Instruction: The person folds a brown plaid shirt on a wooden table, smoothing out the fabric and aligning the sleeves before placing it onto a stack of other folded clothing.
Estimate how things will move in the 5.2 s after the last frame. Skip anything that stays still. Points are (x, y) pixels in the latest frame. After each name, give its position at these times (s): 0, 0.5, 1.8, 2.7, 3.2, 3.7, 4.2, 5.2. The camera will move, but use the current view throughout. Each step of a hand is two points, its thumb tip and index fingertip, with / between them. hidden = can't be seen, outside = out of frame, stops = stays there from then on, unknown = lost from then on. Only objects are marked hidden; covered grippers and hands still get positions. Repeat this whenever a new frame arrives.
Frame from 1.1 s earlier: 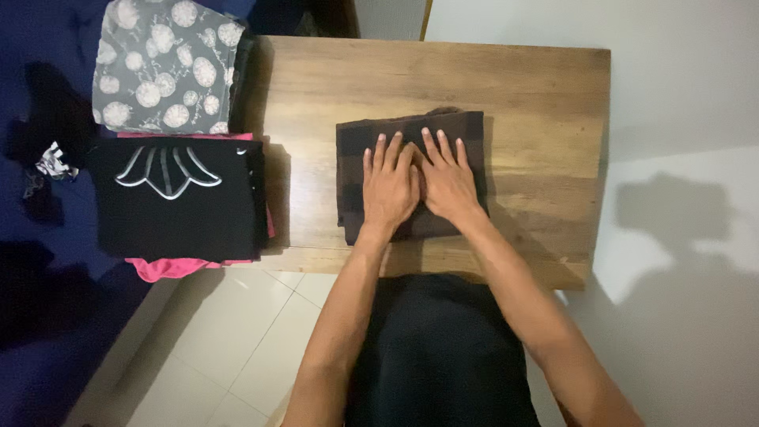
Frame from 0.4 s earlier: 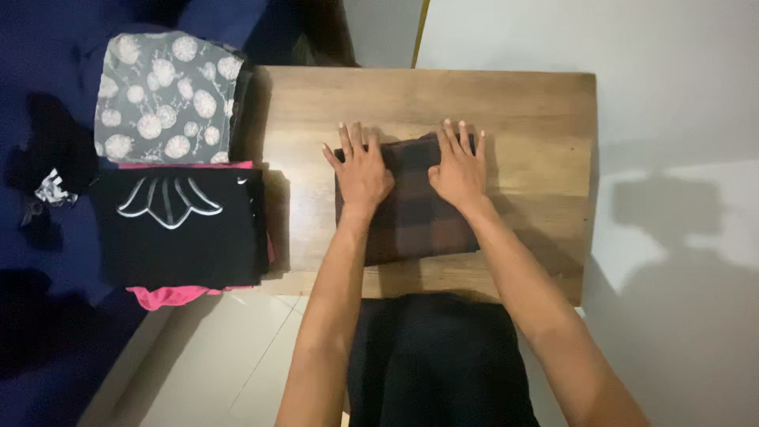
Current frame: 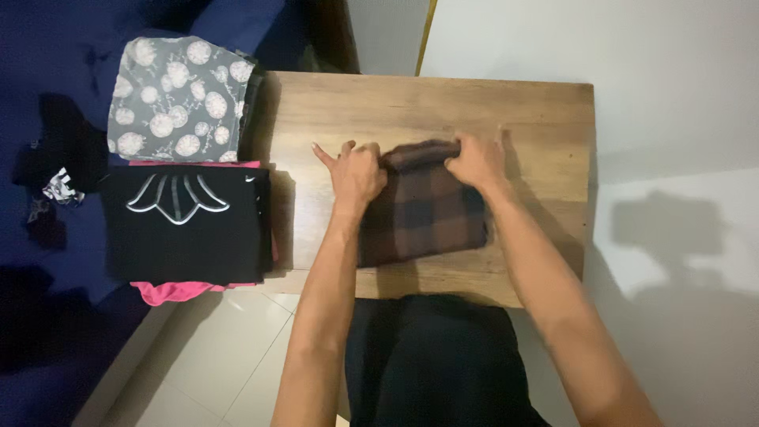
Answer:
brown plaid shirt: (417, 204) (395, 93) (399, 196) (406, 199) (399, 194) (399, 194) (399, 194) (415, 198)
left hand: (368, 174)/(372, 158) (365, 126)/(354, 108) (388, 175)/(376, 146) (382, 169)/(369, 159) (396, 181)/(391, 154) (364, 178)/(346, 154) (388, 183)/(375, 157) (368, 197)/(346, 185)
right hand: (449, 164)/(455, 146) (458, 106)/(459, 92) (455, 158)/(464, 165) (471, 134)/(475, 134) (423, 180)/(421, 157) (443, 166)/(444, 142) (408, 184)/(412, 158) (465, 176)/(485, 159)

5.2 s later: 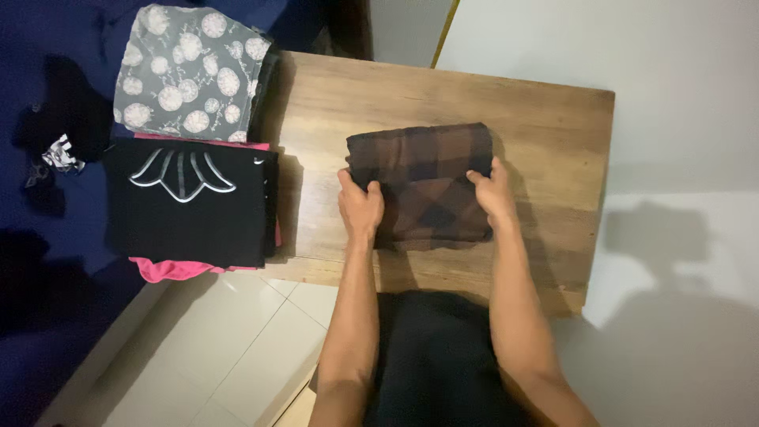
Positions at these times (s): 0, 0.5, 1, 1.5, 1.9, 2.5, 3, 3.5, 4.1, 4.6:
brown plaid shirt: (422, 186) (418, 193) (412, 203) (412, 200) (415, 199) (428, 198) (418, 197) (395, 227) (269, 276) (105, 283)
left hand: (373, 185)/(351, 171) (363, 186)/(343, 163) (353, 209)/(339, 206) (473, 190)/(482, 182) (469, 183)/(473, 184) (416, 185)/(409, 165) (374, 197)/(346, 186) (352, 227)/(338, 218) (262, 290)/(245, 285) (162, 283)/(126, 285)
right hand: (470, 172)/(491, 156) (470, 170)/(489, 153) (473, 202)/(479, 204) (471, 223)/(475, 223) (471, 230)/(474, 234) (452, 190)/(459, 165) (461, 181)/(497, 168) (449, 195)/(478, 181) (339, 209)/(347, 185) (255, 221)/(254, 176)

